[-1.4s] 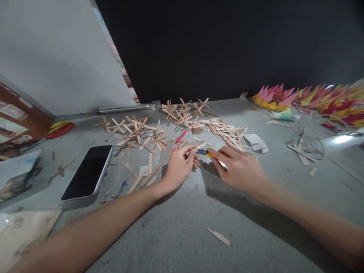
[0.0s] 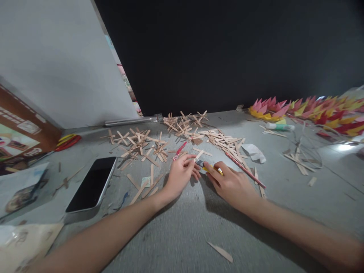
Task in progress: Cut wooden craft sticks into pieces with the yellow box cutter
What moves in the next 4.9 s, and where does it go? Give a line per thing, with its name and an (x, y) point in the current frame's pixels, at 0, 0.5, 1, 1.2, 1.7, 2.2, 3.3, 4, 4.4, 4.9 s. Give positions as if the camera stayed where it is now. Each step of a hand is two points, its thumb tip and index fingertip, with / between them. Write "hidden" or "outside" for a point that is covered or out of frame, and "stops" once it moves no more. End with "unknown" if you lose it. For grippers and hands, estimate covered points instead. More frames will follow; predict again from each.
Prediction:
yellow box cutter: (208, 168) (208, 168) (207, 168) (207, 168) (209, 166) (219, 165) (213, 168) (208, 171) (227, 160) (221, 165)
wooden craft stick: (198, 156) (198, 156) (198, 156) (198, 156) (198, 156) (205, 165) (203, 167) (200, 165) (203, 159) (197, 159)
left hand: (197, 160)/(198, 157) (198, 157)/(198, 163) (198, 158)/(196, 163) (197, 158)/(196, 163) (197, 157)/(195, 163) (205, 161)/(203, 168) (207, 171)/(206, 173) (203, 174)/(205, 171) (203, 161)/(203, 165) (207, 163)/(204, 162)
right hand: (211, 175)/(205, 164) (212, 175)/(205, 164) (213, 176)/(205, 165) (212, 175)/(205, 165) (214, 173)/(206, 163) (208, 167)/(214, 165) (214, 169)/(209, 165) (213, 173)/(206, 169) (214, 160)/(217, 161) (211, 164)/(216, 171)

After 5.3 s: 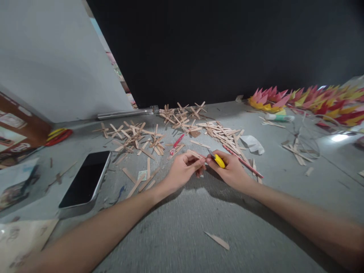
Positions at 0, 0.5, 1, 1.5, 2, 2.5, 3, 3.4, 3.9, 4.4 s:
yellow box cutter: (218, 160) (218, 161) (217, 162) (213, 155) (213, 157) (210, 160) (208, 160) (207, 162) (209, 171) (213, 165)
wooden craft stick: (196, 155) (196, 154) (193, 150) (188, 143) (190, 143) (195, 144) (197, 145) (196, 146) (196, 146) (190, 141)
left hand: (208, 158)/(205, 164) (207, 159)/(202, 166) (204, 155)/(200, 159) (198, 150)/(194, 157) (199, 152)/(195, 158) (199, 155)/(199, 159) (196, 155)/(197, 162) (195, 155)/(196, 164) (195, 156)/(196, 164) (195, 149)/(195, 159)
right hand: (206, 160)/(213, 167) (206, 161)/(217, 169) (205, 162)/(213, 168) (210, 161)/(212, 151) (211, 162)/(205, 149) (212, 167)/(204, 148) (212, 170)/(204, 150) (209, 169)/(202, 152) (207, 167)/(201, 153) (215, 165)/(208, 149)

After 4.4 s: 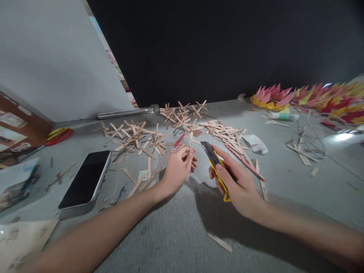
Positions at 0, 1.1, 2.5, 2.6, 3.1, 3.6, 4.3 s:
yellow box cutter: (216, 165) (227, 154) (215, 159) stops
wooden craft stick: (191, 141) (201, 147) (209, 152) stops
left hand: (196, 149)/(196, 159) (206, 157)/(204, 163) (206, 156)/(206, 165) stops
right hand: (217, 166)/(210, 149) (219, 155)/(216, 157) (219, 160)/(205, 152) stops

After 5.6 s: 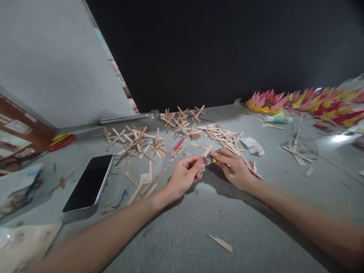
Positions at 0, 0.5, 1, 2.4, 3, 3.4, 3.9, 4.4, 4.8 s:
yellow box cutter: (214, 160) (214, 159) (220, 156) (231, 172) (223, 173) (223, 174) (223, 173) (221, 174) (220, 173)
wooden craft stick: (207, 152) (203, 150) (200, 147) (207, 171) stops
left hand: (206, 158)/(205, 167) (200, 155)/(202, 161) (202, 155)/(201, 157) (211, 183)/(213, 167) stops
right hand: (217, 161)/(204, 153) (217, 160)/(205, 153) (221, 158)/(211, 152) (230, 176)/(225, 172) (227, 178)/(217, 169) (227, 177)/(218, 171) (227, 177)/(218, 171) (234, 180)/(217, 170) (238, 180)/(217, 169)

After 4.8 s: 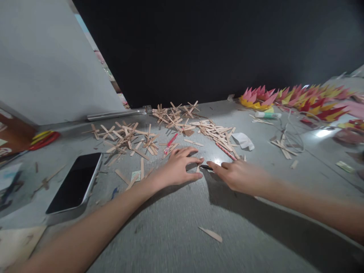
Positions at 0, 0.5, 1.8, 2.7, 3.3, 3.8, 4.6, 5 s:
yellow box cutter: (212, 168) (212, 167) (213, 168) (211, 167) (212, 168) (213, 168) (211, 166) (212, 152)
left hand: (202, 176)/(204, 164) (203, 177)/(203, 164) (203, 176)/(205, 164) (202, 175)/(205, 164) (202, 176)/(204, 164) (202, 176)/(204, 164) (203, 178)/(202, 157) (199, 157)/(192, 152)
right hand: (228, 174)/(209, 165) (217, 171)/(218, 170) (212, 172)/(219, 172) (213, 171)/(217, 172) (212, 173)/(217, 171) (212, 171)/(218, 172) (212, 169)/(217, 167) (205, 157)/(210, 161)

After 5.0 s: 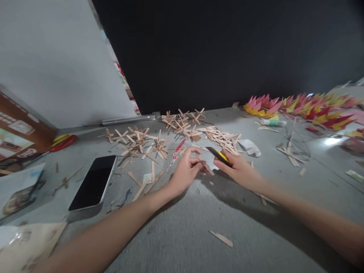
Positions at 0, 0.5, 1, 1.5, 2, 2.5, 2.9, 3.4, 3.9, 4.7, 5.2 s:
yellow box cutter: (221, 157) (226, 155) (219, 171) (219, 170) (220, 171) (218, 171) (217, 170) stops
wooden craft stick: (208, 168) (211, 158) (204, 153) stops
left hand: (209, 161)/(201, 156) (209, 160)/(207, 165) (201, 159)/(200, 162) (201, 159)/(200, 162) (202, 160)/(201, 162) (201, 160)/(201, 164) (200, 160)/(200, 165) stops
right hand: (215, 161)/(219, 165) (220, 160)/(219, 156) (218, 176)/(210, 165) (218, 175)/(210, 165) (218, 176)/(210, 165) stops

